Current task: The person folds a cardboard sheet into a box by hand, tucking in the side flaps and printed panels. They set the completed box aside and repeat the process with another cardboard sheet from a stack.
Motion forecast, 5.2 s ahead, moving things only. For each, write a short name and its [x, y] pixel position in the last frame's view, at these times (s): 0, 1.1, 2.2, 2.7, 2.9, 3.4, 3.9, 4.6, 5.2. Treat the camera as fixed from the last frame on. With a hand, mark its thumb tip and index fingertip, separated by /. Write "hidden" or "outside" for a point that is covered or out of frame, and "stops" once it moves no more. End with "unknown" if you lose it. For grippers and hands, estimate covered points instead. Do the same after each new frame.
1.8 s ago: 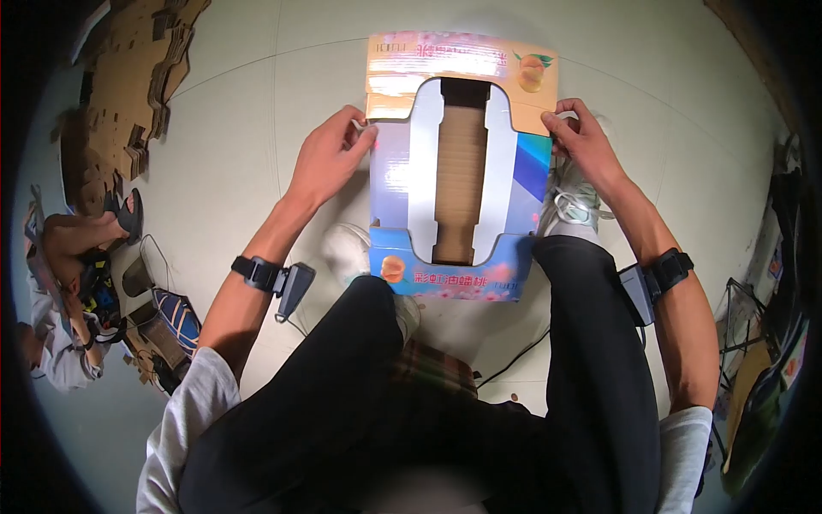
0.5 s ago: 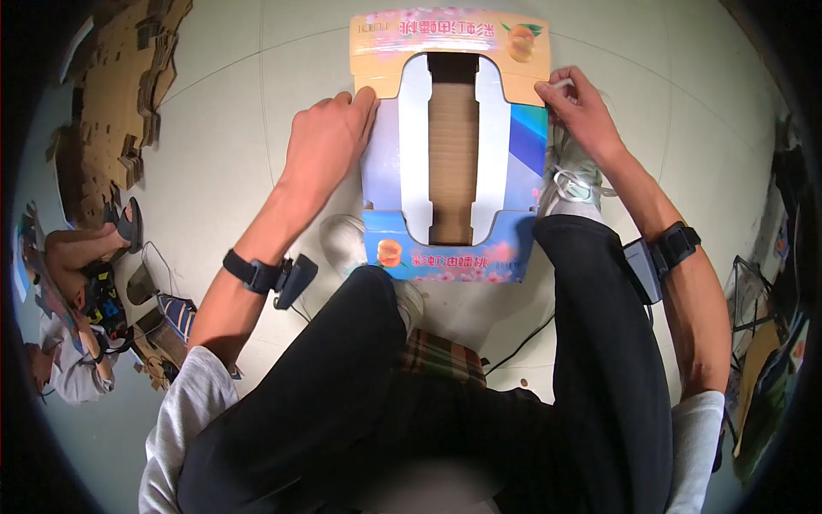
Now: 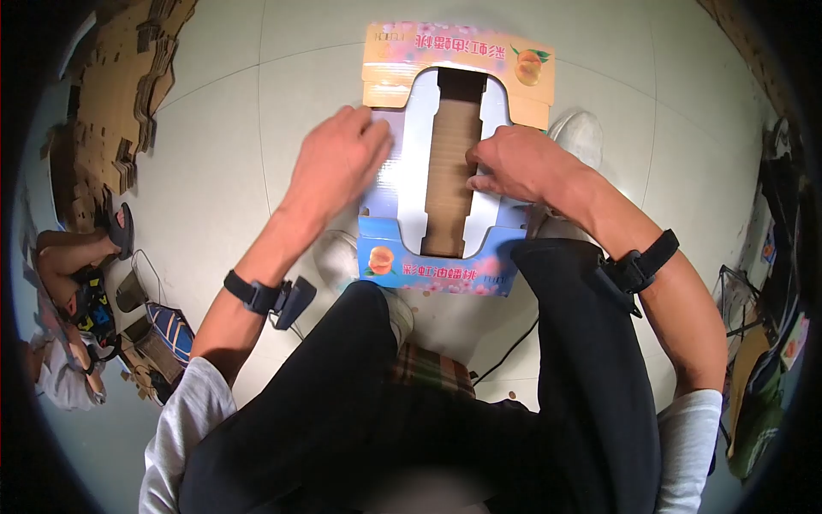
peach-printed cardboard box: [452, 161] [747, 115] [747, 115] [747, 115] [747, 115] [747, 115] [747, 115] hidden hidden
peach-printed foldable cardboard box: hidden hidden [329, 46] [463, 8] outside outside [465, 44] [426, 45] [416, 33]
left hand: [386, 145]/[374, 142] [371, 232]/[392, 216] [321, 176]/[313, 208] [298, 115]/[303, 97] [338, 105]/[350, 84] [374, 70]/[356, 5] [365, 166]/[359, 152] [337, 182]/[352, 154] [359, 157]/[363, 145]
right hand: [475, 185]/[481, 167] [598, 171]/[636, 154] [528, 41]/[527, 53] [628, 130]/[614, 145] [594, 126]/[592, 156] [540, 188]/[579, 233] [574, 199]/[574, 212] [619, 179]/[610, 127] [547, 104]/[557, 92]

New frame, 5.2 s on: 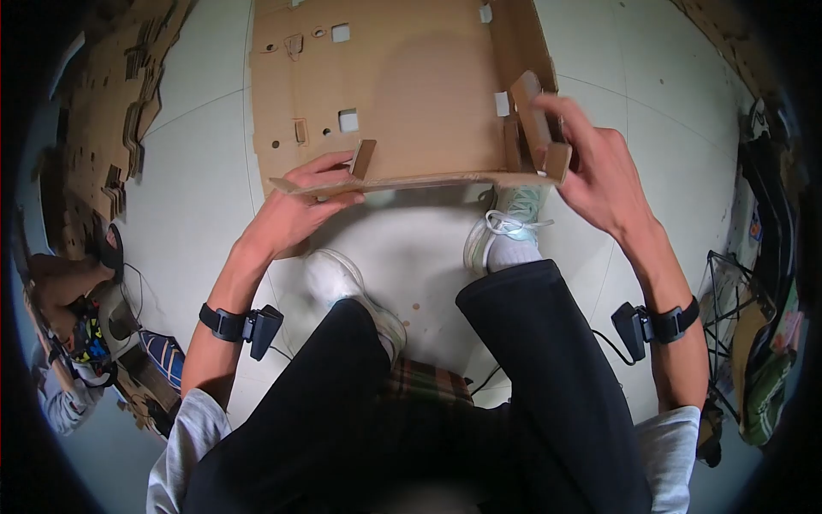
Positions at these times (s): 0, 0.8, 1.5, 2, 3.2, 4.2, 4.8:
peach-printed foldable cardboard box: [414, 77] [392, 82] [393, 84] [390, 74] [407, 114] [403, 132] [388, 106]
left hand: [359, 201]/[361, 186] [366, 313]/[407, 243] [251, 141]/[257, 133] [248, 184]/[246, 137] [327, 206]/[389, 186] [351, 228]/[387, 213] [350, 183]/[317, 159]
right hand: [539, 151]/[549, 138] [456, 173]/[451, 150] [463, 177]/[457, 125] [470, 150]/[504, 74] [471, 167]/[477, 96] [469, 191]/[467, 108] [499, 123]/[480, 127]

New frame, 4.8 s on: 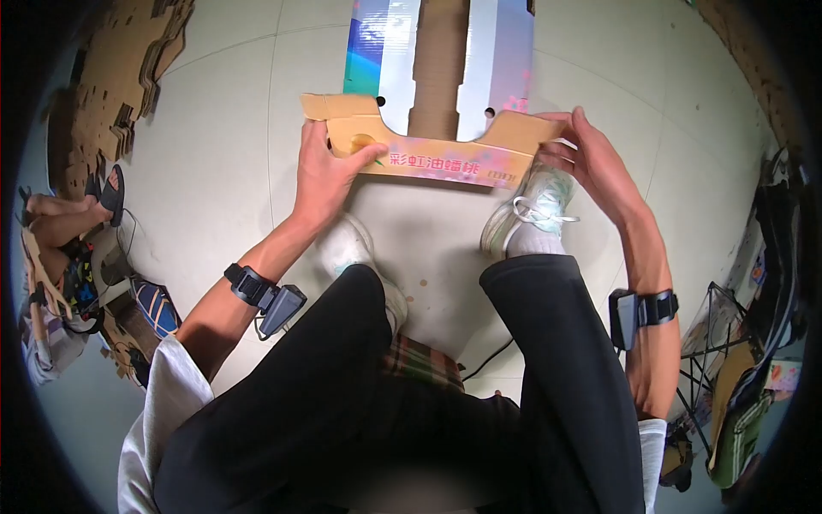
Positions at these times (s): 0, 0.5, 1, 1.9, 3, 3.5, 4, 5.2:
peach-printed foldable cardboard box: [439, 71] [443, 65] [442, 63] [433, 101] [453, 149] [455, 155] [453, 172] [465, 136]
left hand: [381, 148]/[346, 116] [362, 118]/[344, 94] [357, 80]/[344, 60] [368, 145]/[339, 91] [396, 240]/[385, 195] [479, 114]/[480, 85] [422, 58]/[424, 48] outside/[398, 9]
right hand: [560, 116]/[535, 114] [539, 121]/[542, 100] [530, 109]/[544, 93] [510, 181]/[523, 169] [474, 85]/[511, 36] [482, 75]/[497, 64] [496, 68]/[510, 79] [612, 35]/[601, 35]

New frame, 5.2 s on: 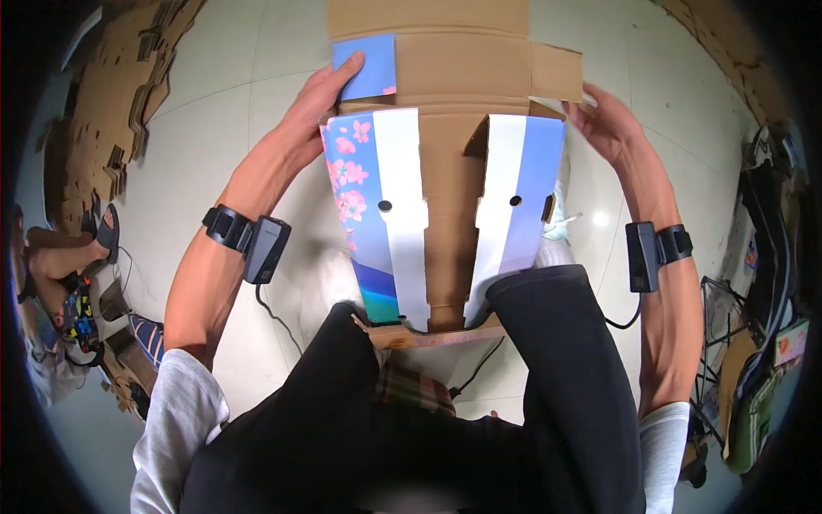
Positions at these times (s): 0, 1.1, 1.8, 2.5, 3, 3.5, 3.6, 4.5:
peach-printed foldable cardboard box: [447, 193] [444, 238] [455, 230] [451, 229] [450, 226] [444, 238] stops
left hand: [363, 55]/[380, 70] [368, 135]/[372, 109] [392, 98]/[408, 81] [397, 101]/[417, 93] [384, 103]/[404, 102] [357, 120]/[356, 100] [359, 120]/[360, 105] [348, 131]/[353, 131]
right hand: [586, 76]/[575, 76] [535, 141]/[548, 150] [547, 152]/[535, 167] [527, 180]/[528, 160] [578, 146]/[562, 139] [523, 164]/[523, 176] [523, 166]/[520, 176] [518, 173]/[518, 166]

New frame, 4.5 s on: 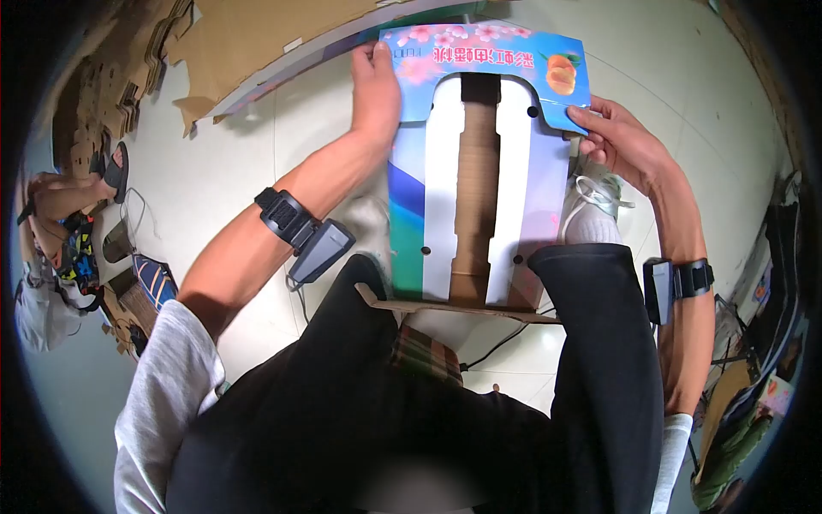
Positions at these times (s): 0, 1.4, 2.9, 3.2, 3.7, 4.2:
peach-printed foldable cardboard box: [478, 173] [509, 171] [483, 135] [510, 142] [490, 144] [494, 147]
left hand: [382, 46]/[386, 51] [506, 139]/[502, 113] [341, 250]/[336, 242] [377, 189]/[355, 197] [388, 167]/[374, 175] [464, 201]/[451, 191]
right hand: [567, 107]/[563, 108] [593, 119]/[595, 121] [542, 282]/[554, 254] [555, 232]/[562, 202] [556, 210]/[570, 186] [535, 220]/[537, 195]

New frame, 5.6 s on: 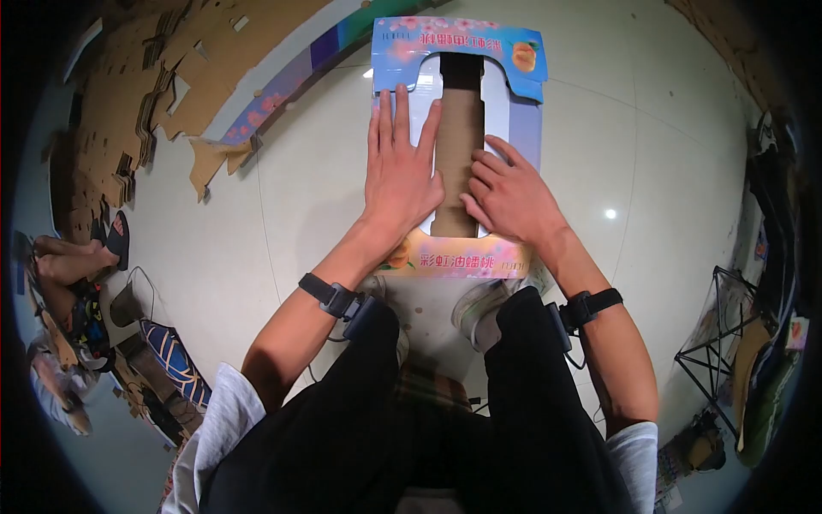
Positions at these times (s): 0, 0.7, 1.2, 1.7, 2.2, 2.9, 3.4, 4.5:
peach-printed foldable cardboard box: [456, 146] [631, 150] [737, 199] stops
die-cut cardboard sheet: [263, 64] [263, 64] [321, 57] [341, 57] [449, 66] [441, 73] [424, 155] [400, 164]
left hand: [429, 167]/[436, 99] [269, 164]/[292, 126] [292, 174]/[274, 163] [345, 185]/[337, 180] [444, 151]/[442, 138] [320, 159]/[322, 100] [359, 239]/[367, 200] [358, 239]/[389, 222]
right hand: [465, 198]/[480, 186] [641, 166]/[642, 157] [626, 247]/[639, 236] [611, 237]/[633, 230] [563, 197]/[567, 183] [497, 156]/[493, 160] [505, 249]/[497, 260] [521, 231]/[509, 202]

